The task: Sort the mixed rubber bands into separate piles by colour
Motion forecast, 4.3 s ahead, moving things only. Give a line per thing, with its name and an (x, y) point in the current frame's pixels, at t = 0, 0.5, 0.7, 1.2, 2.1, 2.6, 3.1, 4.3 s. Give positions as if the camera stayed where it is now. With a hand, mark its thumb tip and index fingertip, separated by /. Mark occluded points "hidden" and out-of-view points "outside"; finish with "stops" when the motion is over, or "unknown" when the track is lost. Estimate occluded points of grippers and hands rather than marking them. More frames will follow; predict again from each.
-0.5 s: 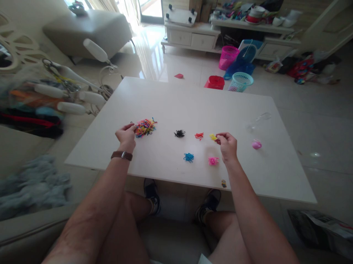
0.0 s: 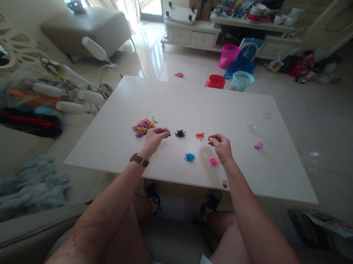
black rubber band: (169, 133) (189, 144) (190, 145) (192, 144) (178, 133) (179, 133) hidden hidden
blue rubber band: hidden hidden hidden (193, 146) (192, 147) (192, 150) (189, 155) hidden
left hand: (170, 132)/(168, 131) (192, 148)/(191, 147) (192, 148)/(190, 148) (194, 145)/(192, 146) (179, 133)/(177, 133) (181, 134)/(178, 133) (172, 134)/(173, 130) unknown
right hand: (210, 138)/(209, 138) (190, 145)/(189, 143) (189, 145)/(190, 144) (191, 145)/(194, 144) (193, 147)/(194, 148) (193, 150)/(192, 151) (190, 156)/(189, 157) (191, 154)/(191, 156)

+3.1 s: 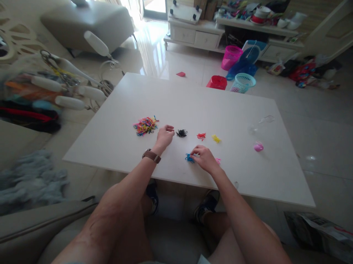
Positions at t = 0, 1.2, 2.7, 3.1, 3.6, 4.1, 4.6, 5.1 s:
black rubber band: hidden hidden (192, 139) (195, 142) (195, 143) (188, 138) (182, 133) hidden
right hand: (191, 156)/(190, 157) (193, 154)/(192, 156) (196, 145)/(195, 144) (196, 145)/(194, 145) (198, 143)/(197, 145) (199, 141)/(200, 142) (200, 142)/(200, 143) (199, 142)/(199, 139)

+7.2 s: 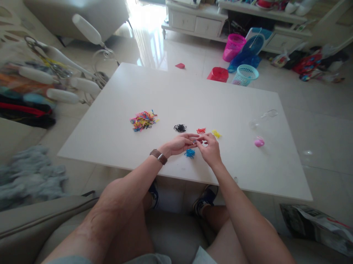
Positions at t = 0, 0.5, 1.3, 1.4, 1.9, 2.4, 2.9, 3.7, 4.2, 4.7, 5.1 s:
blue rubber band: (195, 141) (191, 148) hidden hidden hidden hidden hidden hidden hidden hidden hidden
pink rubber band: hidden hidden (194, 144) (195, 144) (207, 138) (215, 153) hidden hidden hidden hidden hidden
yellow rubber band: hidden hidden hidden hidden hidden hidden hidden hidden hidden (147, 118) (177, 127)
left hand: (194, 145)/(200, 137) (188, 134)/(192, 129) (194, 147)/(199, 137) (194, 147)/(199, 138) (198, 146)/(196, 142) (198, 143)/(196, 140) (201, 141)/(198, 139) (161, 128)/(159, 124) (151, 122)/(150, 121) (148, 118)/(147, 116) (176, 128)/(176, 127)
right hand: (198, 141)/(197, 141) (194, 148)/(193, 148) (196, 143)/(194, 144) (196, 143)/(195, 145) (209, 142)/(209, 143) (215, 154)/(215, 154) (199, 142)/(199, 141) (222, 129)/(225, 132) (222, 132)/(224, 133) (220, 133)/(221, 134) (206, 135)/(208, 136)

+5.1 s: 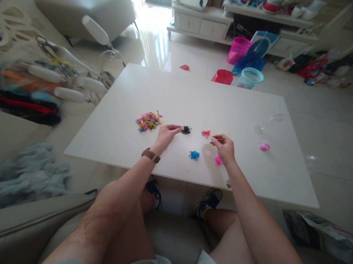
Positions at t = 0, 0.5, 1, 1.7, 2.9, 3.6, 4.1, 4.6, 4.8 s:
yellow rubber band: (182, 128) (197, 143) (206, 138) (225, 137) hidden hidden hidden hidden hidden
yellow rubber band: (168, 125) (168, 125) (168, 125) (168, 125) (168, 125) (169, 125) (169, 125) (202, 140) (202, 142)
left hand: (182, 129)/(181, 128) (197, 144)/(198, 143) (195, 144)/(197, 143) (193, 143)/(196, 141) (216, 158)/(219, 154) (178, 128)/(174, 125) (175, 131)/(174, 127) (203, 142)/(201, 140) (204, 142)/(200, 140)
right hand: (211, 138)/(213, 138) (197, 144)/(198, 142) (207, 139)/(208, 139) (226, 136)/(225, 135) (226, 133)/(223, 136) (224, 135)/(221, 137) (221, 137)/(218, 139) (202, 144)/(201, 141) (201, 143)/(200, 143)

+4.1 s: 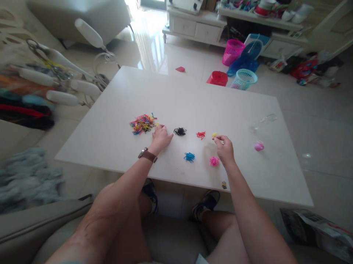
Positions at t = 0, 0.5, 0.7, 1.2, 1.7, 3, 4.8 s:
yellow rubber band: (164, 127) (196, 141) (196, 143) (219, 141) hidden hidden hidden
left hand: (170, 133)/(169, 128) (197, 143)/(196, 142) (198, 144)/(195, 141) (172, 129)/(170, 126) (172, 135)/(163, 129) (193, 143)/(191, 140) unknown
right hand: (215, 138)/(213, 139) (196, 145)/(196, 143) (196, 145)/(195, 145) (221, 137)/(223, 139) (218, 137)/(218, 138) (213, 138)/(215, 139) (219, 137)/(217, 136)

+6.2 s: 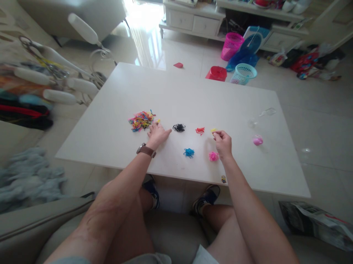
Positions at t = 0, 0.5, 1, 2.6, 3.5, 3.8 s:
yellow rubber band: hidden hidden hidden hidden (159, 121) (176, 125)
left hand: (170, 130)/(162, 125) (192, 141)/(194, 139) (194, 145)/(197, 141) (162, 128)/(162, 125) (156, 123)/(157, 123) (175, 127)/(176, 125)
right hand: (214, 133)/(213, 134) (203, 136)/(203, 134) (203, 138)/(204, 138) (222, 133)/(222, 133) (221, 132)/(221, 132) (210, 136)/(211, 136)

